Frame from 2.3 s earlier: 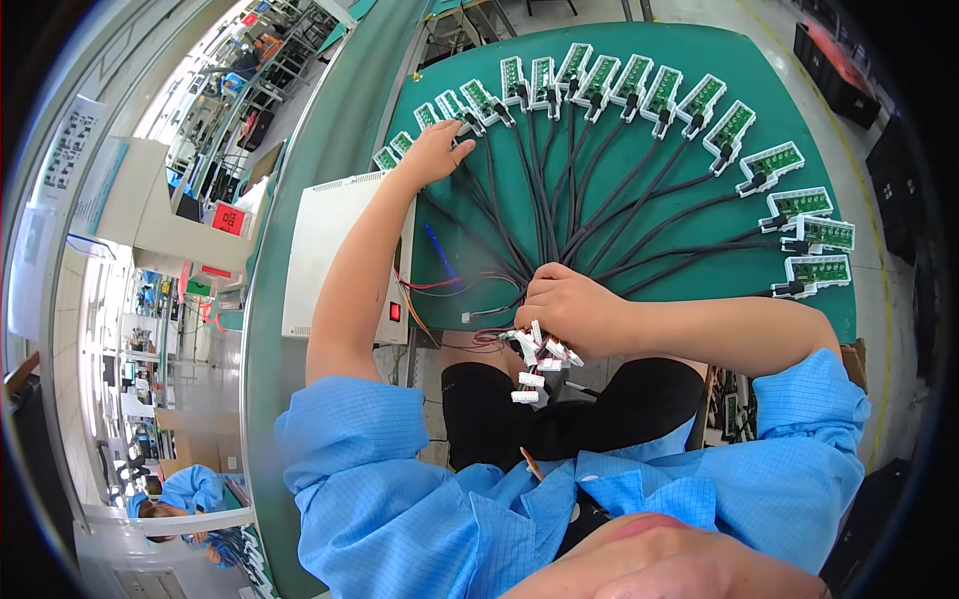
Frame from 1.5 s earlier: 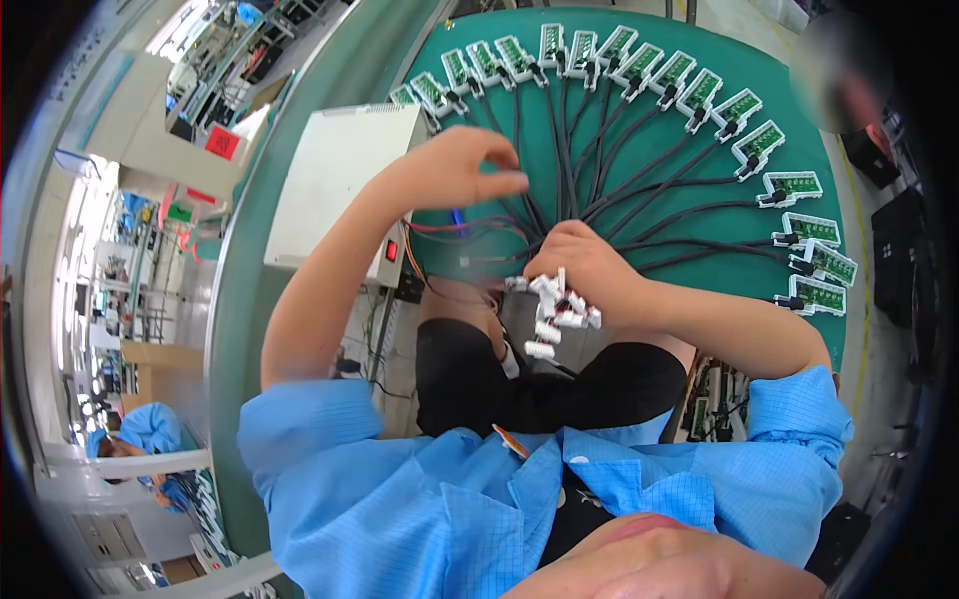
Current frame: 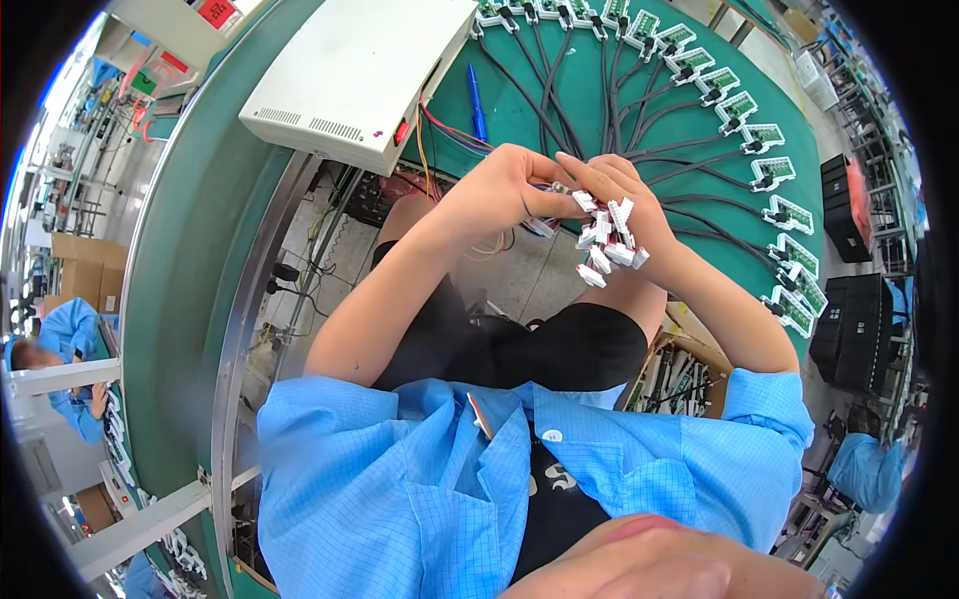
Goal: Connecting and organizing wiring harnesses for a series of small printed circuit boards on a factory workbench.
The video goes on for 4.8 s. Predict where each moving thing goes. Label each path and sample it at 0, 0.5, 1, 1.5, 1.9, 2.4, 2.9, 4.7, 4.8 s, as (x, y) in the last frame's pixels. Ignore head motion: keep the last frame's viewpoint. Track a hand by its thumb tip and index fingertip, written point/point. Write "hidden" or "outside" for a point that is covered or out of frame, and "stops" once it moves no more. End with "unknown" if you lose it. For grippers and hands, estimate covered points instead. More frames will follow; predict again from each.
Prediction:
bundle of black cables with white plugs: (607, 222) (621, 208) (625, 207) (622, 208) (603, 223) (582, 227) (571, 233) hidden hidden
test connector with coloured wires: (556, 189) (538, 179) (554, 191) (554, 192) (554, 204) (553, 204) (553, 204) hidden hidden
left hand: (577, 206)/(580, 201) (560, 190)/(559, 187) (540, 187)/(560, 182) (544, 190)/(561, 186) (544, 198)/(562, 203) (520, 95)/(521, 86) (507, 32)/(507, 10) (587, 153)/(577, 143) (580, 157)/(573, 147)
right hand: (580, 223)/(561, 154) (580, 215)/(583, 188) (581, 216)/(581, 194) (576, 219)/(578, 197) (576, 230)/(574, 212) (568, 234)/(566, 212) (565, 239)/(557, 217) (596, 168)/(592, 156) (598, 166)/(596, 154)

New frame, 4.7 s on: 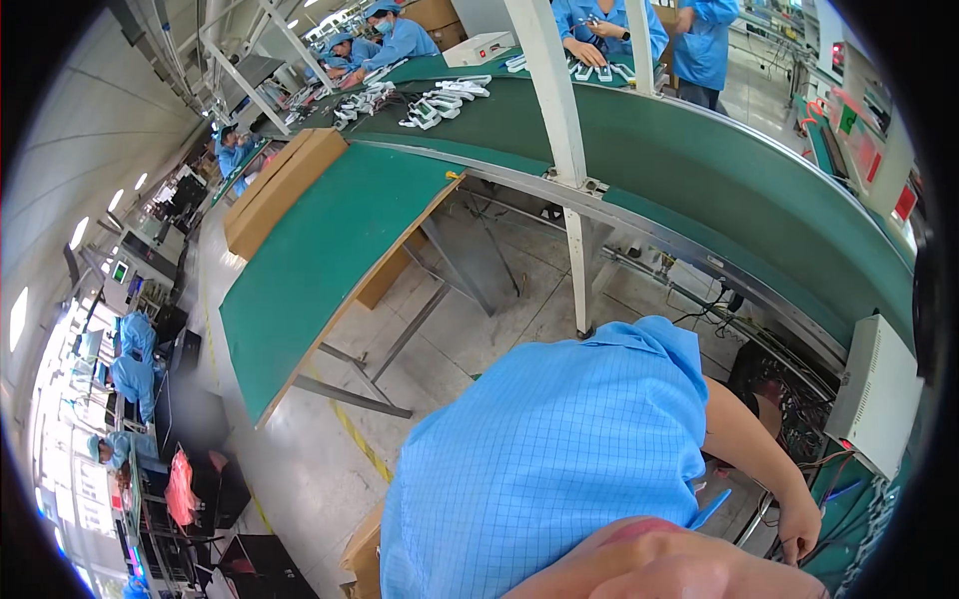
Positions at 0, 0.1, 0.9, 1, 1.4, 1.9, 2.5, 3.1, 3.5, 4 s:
bundle of black cables with white plugs: hidden hidden (772, 588) (767, 598) (775, 594) (765, 598) (766, 594) (758, 579) (760, 543) (758, 531)
left hand: (784, 567)/(789, 559) (784, 562)/(787, 556) (781, 573)/(778, 560) (782, 571)/(782, 558) (794, 549)/(791, 547) (787, 546)/(792, 557) (784, 548)/(787, 560) (793, 543)/(798, 554) outside outside
right hand: (781, 574)/(787, 571) (785, 575)/(791, 573) (775, 577)/(784, 573) (778, 578)/(785, 570) (781, 573)/(780, 571) (766, 575)/(775, 569) (763, 573)/(777, 568) (763, 561)/(768, 562) (759, 551)/(771, 546) (772, 540)/(787, 533)

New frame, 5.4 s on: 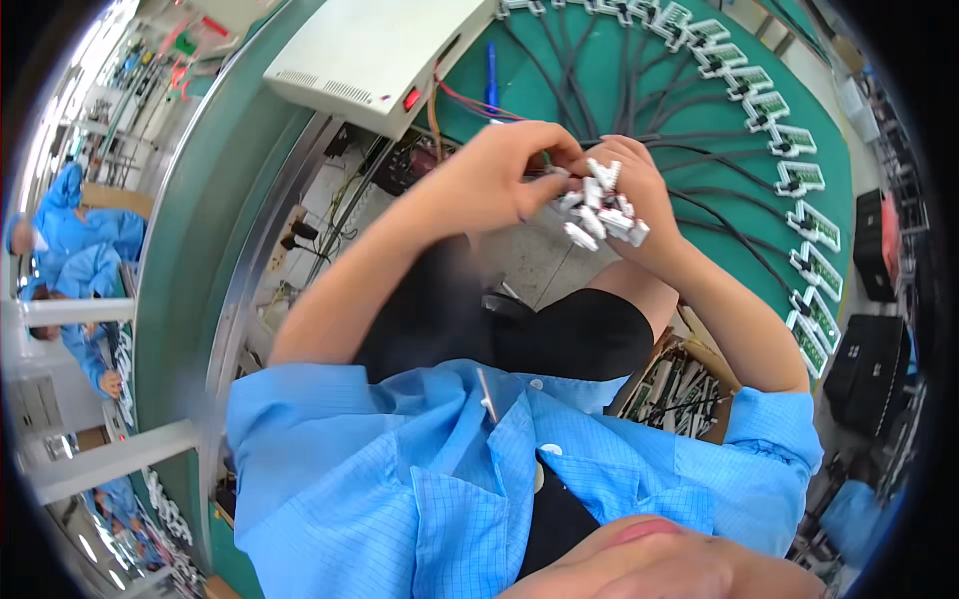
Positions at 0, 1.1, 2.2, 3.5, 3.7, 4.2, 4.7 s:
bundle of black cables with white plugs: (604, 201) (627, 212) (633, 187) (622, 196) (633, 210) (590, 216) (584, 216)
test connector with coloured wires: (559, 183) (527, 175) (562, 193) (566, 204) (582, 208) (543, 208) (543, 208)
left hand: (564, 178)/(573, 153) (562, 182)/(567, 167) (567, 219)/(574, 175) (577, 233)/(591, 178) (589, 234)/(605, 184) (576, 140)/(579, 103) (617, 25)/(608, 5)
right hand: (577, 202)/(576, 175) (590, 203)/(587, 180) (594, 185)/(603, 184) (584, 196)/(589, 185) (591, 204)/(595, 186) (579, 222)/(570, 194) (572, 220)/(562, 197)

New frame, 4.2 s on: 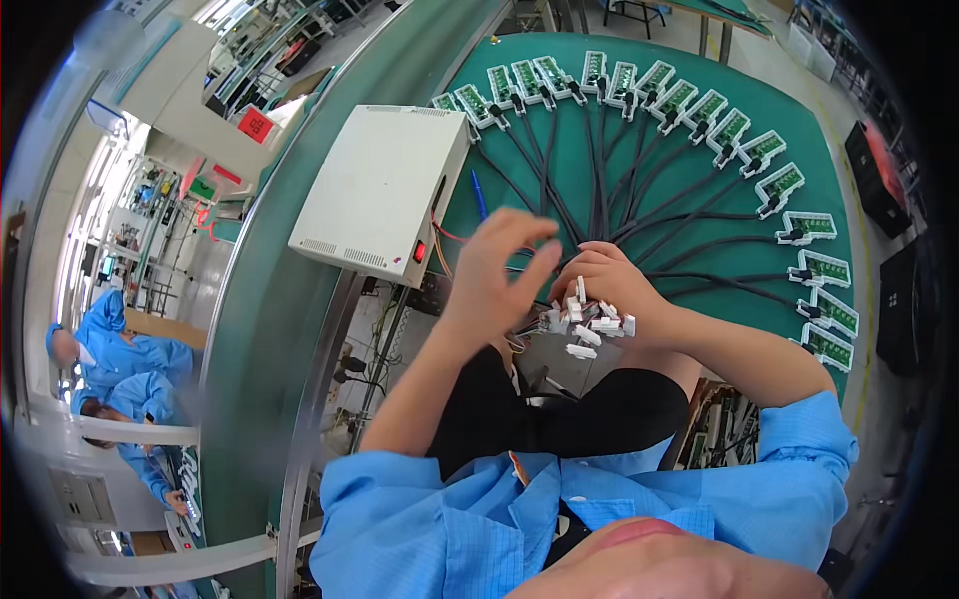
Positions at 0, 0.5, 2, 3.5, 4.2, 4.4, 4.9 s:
bundle of black cables with white plugs: (590, 314) (585, 317) (590, 314) (597, 322) (625, 317) (611, 306) (632, 276)
test connector with coloured wires: (550, 319) (550, 319) (550, 319) (529, 305) (545, 299) (549, 297) (560, 293)
left hand: (556, 258)/(550, 223) (571, 108)/(557, 90) (567, 113)/(556, 77) (545, 297)/(531, 286) (599, 321)/(595, 312) (593, 307)/(591, 306) (577, 294)/(566, 288)
right hand: (583, 322)/(568, 301) (576, 323)/(562, 307) (578, 321)/(563, 308) (581, 317)/(573, 308) (601, 309)/(601, 299) (598, 297)/(600, 288) (597, 275)/(601, 267)

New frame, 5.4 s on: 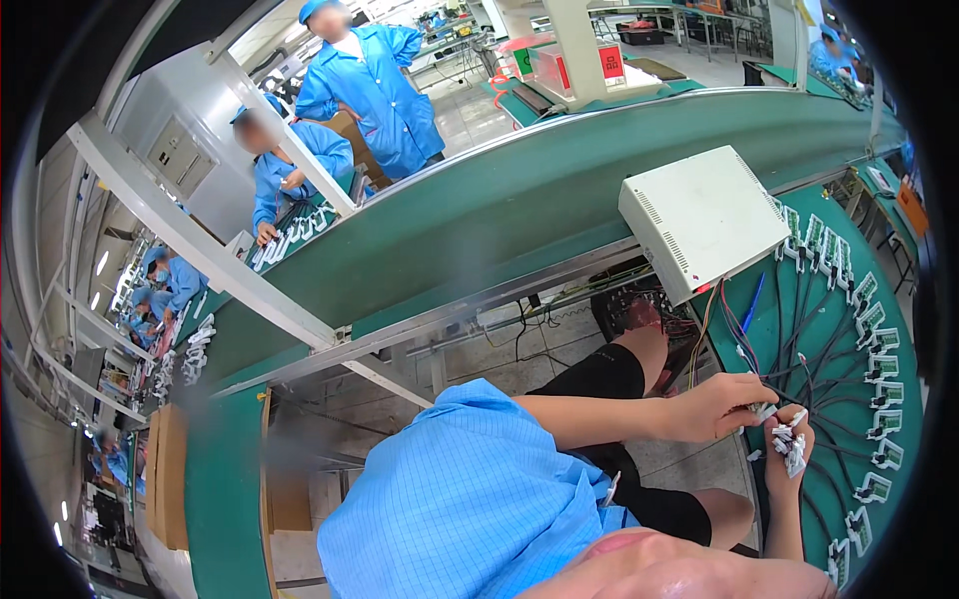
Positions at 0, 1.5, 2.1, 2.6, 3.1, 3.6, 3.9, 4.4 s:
bundle of black cables with white plugs: (790, 439) (743, 433) (733, 432) (733, 439) (751, 464) (767, 447) (768, 448) (783, 448)
test connector with coloured wires: (761, 409) (744, 410) hidden hidden hidden (753, 415) (749, 411) (738, 384)
left hand: (753, 421)/(773, 397) (757, 391)/(766, 377) (868, 452)/(874, 447) (864, 455)/(873, 447) (868, 461)/(882, 451) (744, 418)/(743, 398) (748, 424)/(743, 412) (746, 398)/(739, 400)
right hand: (770, 420)/(777, 429) (733, 427)/(742, 421) (722, 438)/(736, 417) (723, 432)/(730, 422) (735, 438)/(742, 424) (750, 426)/(760, 425) (751, 426)/(762, 426) (769, 415)/(777, 417)

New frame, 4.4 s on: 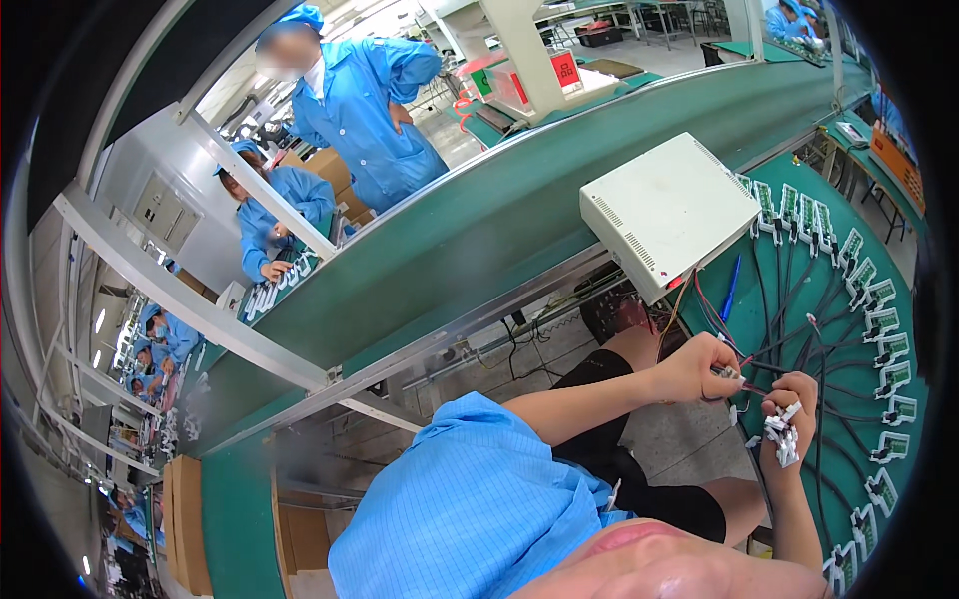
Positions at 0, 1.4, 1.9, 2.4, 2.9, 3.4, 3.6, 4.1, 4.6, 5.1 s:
bundle of black cables with white plugs: (782, 430) (769, 425) (779, 423) (782, 421) (790, 423) (790, 416) (785, 416) (779, 418) (767, 420) (762, 415)
test connector with coloured wires: (727, 373) hidden hidden hidden hidden (741, 370) (735, 379) (745, 389) stops
left hand: (737, 385)/(730, 389) (762, 413)/(772, 396) (754, 399)/(760, 387) (750, 399)/(753, 387) (746, 396)/(750, 387) (741, 390)/(752, 367) (731, 391)/(748, 366) (734, 400)/(753, 377) (732, 410)/(753, 390) (735, 394)/(754, 383)
right hand: (762, 400)/(772, 399) (756, 414)/(761, 393) (768, 406)/(770, 391) (765, 400)/(774, 404) (765, 396)/(778, 407) (764, 407)/(770, 402) (763, 415)/(765, 403) (754, 414)/(762, 398) (748, 421)/(760, 398) (743, 420)/(758, 393)

